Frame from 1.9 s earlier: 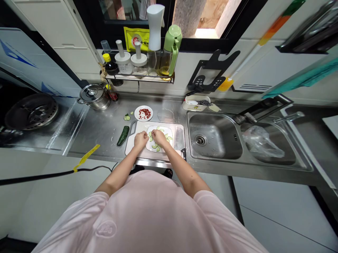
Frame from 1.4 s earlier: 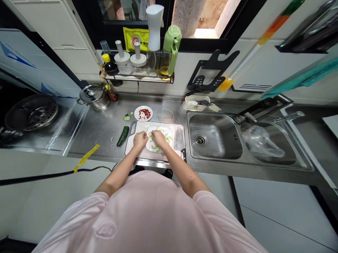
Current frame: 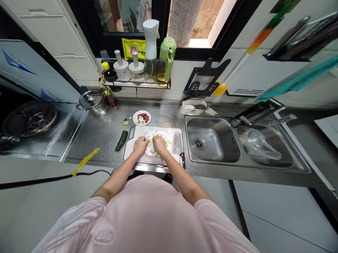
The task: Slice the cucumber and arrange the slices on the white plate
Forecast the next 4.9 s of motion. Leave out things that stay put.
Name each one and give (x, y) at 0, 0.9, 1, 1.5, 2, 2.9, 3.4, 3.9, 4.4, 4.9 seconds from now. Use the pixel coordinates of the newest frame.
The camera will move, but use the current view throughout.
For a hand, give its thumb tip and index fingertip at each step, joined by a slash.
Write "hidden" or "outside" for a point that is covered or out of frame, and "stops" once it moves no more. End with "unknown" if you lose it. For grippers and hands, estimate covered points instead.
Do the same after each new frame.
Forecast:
left hand: (148, 144)/(150, 143) (148, 144)/(149, 144) (148, 144)/(149, 144) (148, 144)/(149, 144) (148, 143)/(148, 144) (143, 132)/(144, 129) (136, 120)/(137, 119) (137, 119)/(137, 119) (137, 118)/(138, 118) (149, 119)/(149, 120)
right hand: (153, 140)/(154, 140) (153, 140)/(153, 140) (153, 140)/(153, 140) (153, 141)/(153, 141) (153, 140)/(153, 141) (169, 147)/(167, 147) (170, 149)/(168, 149) (172, 149)/(170, 149) (173, 149)/(170, 150) (167, 137)/(165, 137)

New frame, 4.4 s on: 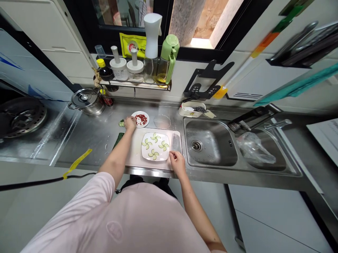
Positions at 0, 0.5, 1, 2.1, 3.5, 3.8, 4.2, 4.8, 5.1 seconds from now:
small red chili piece: hidden (144, 122) (156, 128) (156, 130) (155, 136) stops
left hand: (134, 119)/(135, 120) (147, 121)/(147, 122) (154, 129)/(155, 129) (155, 131)/(154, 133) (153, 137)/(153, 135) stops
right hand: (171, 154)/(169, 154) (166, 141)/(163, 142) (159, 129)/(158, 130) (158, 131)/(157, 132) (157, 137)/(157, 138) stops

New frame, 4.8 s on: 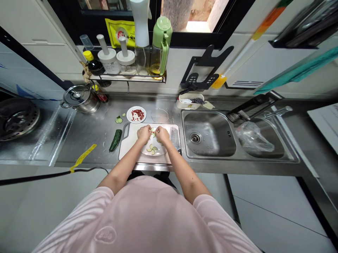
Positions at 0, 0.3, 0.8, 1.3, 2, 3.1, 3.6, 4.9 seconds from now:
small red chili piece: hidden hidden hidden hidden hidden hidden (132, 113) (152, 126)
left hand: (151, 131)/(151, 130) (152, 132)/(151, 130) (152, 132)/(151, 130) (150, 131)/(149, 130) (135, 122)/(134, 121) (131, 114)/(132, 113) (132, 112)/(132, 113) (153, 128)/(151, 125)
right hand: (156, 132)/(156, 131) (156, 132)/(156, 132) (156, 132)/(156, 132) (156, 133)/(157, 134) (164, 147)/(164, 148) (168, 147)/(167, 148) (167, 146)/(167, 147) (163, 132)/(162, 133)

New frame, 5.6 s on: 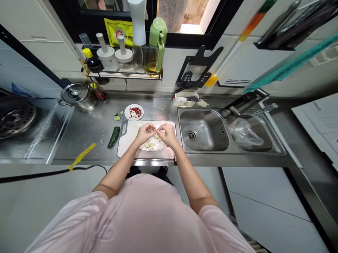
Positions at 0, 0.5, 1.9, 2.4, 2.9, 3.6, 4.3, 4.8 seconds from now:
small red chili piece: (156, 131) (157, 131) (159, 136) stops
left hand: (157, 132)/(155, 129) (156, 132)/(155, 128) (155, 140)/(159, 137) (155, 140)/(160, 137) (155, 140)/(159, 137) (155, 139)/(159, 137) (152, 133)/(154, 131) (136, 121)/(137, 119)
right hand: (157, 131)/(158, 132) (160, 131)/(159, 132) (161, 136)/(160, 137) (162, 136)/(161, 136) (162, 135)/(162, 135) (162, 136)/(162, 136) (161, 136)/(161, 136) (160, 141)/(160, 141)

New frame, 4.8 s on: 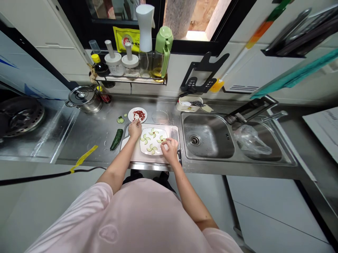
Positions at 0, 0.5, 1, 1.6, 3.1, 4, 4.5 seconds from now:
small red chili piece: hidden hidden hidden hidden (140, 116) (157, 132) (155, 135)
left hand: (139, 124)/(140, 122) (135, 120)/(135, 119) (141, 120)/(143, 118) (141, 117)/(142, 117) (142, 115)/(141, 113) (157, 133)/(157, 130) (155, 135)/(154, 131)
right hand: (163, 145)/(162, 145) (164, 145)/(163, 146) (165, 146)/(164, 146) (165, 146)/(164, 145) (164, 144)/(163, 145) (158, 135)/(157, 136) (157, 137)/(157, 139)

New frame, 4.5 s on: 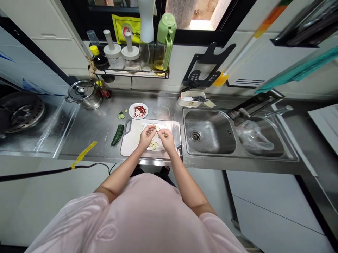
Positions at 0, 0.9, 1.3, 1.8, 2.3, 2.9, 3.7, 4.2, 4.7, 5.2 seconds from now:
small red chili piece: (156, 130) (154, 137) (152, 143) stops
left hand: (156, 131)/(156, 127) (152, 136)/(152, 132) (147, 145)/(151, 139) (147, 147)/(151, 141) (148, 147)/(152, 141) (149, 148)/(153, 142) (148, 146)/(152, 140) (141, 141)/(143, 135) (138, 135)/(139, 129) (139, 119)/(139, 117)
right hand: (158, 132)/(158, 134) (156, 138)/(156, 139) (155, 144)/(155, 146) (155, 144)/(155, 146) (155, 144)/(155, 146) (156, 143)/(156, 143) (157, 142)/(157, 143) (163, 141)/(163, 141) stops

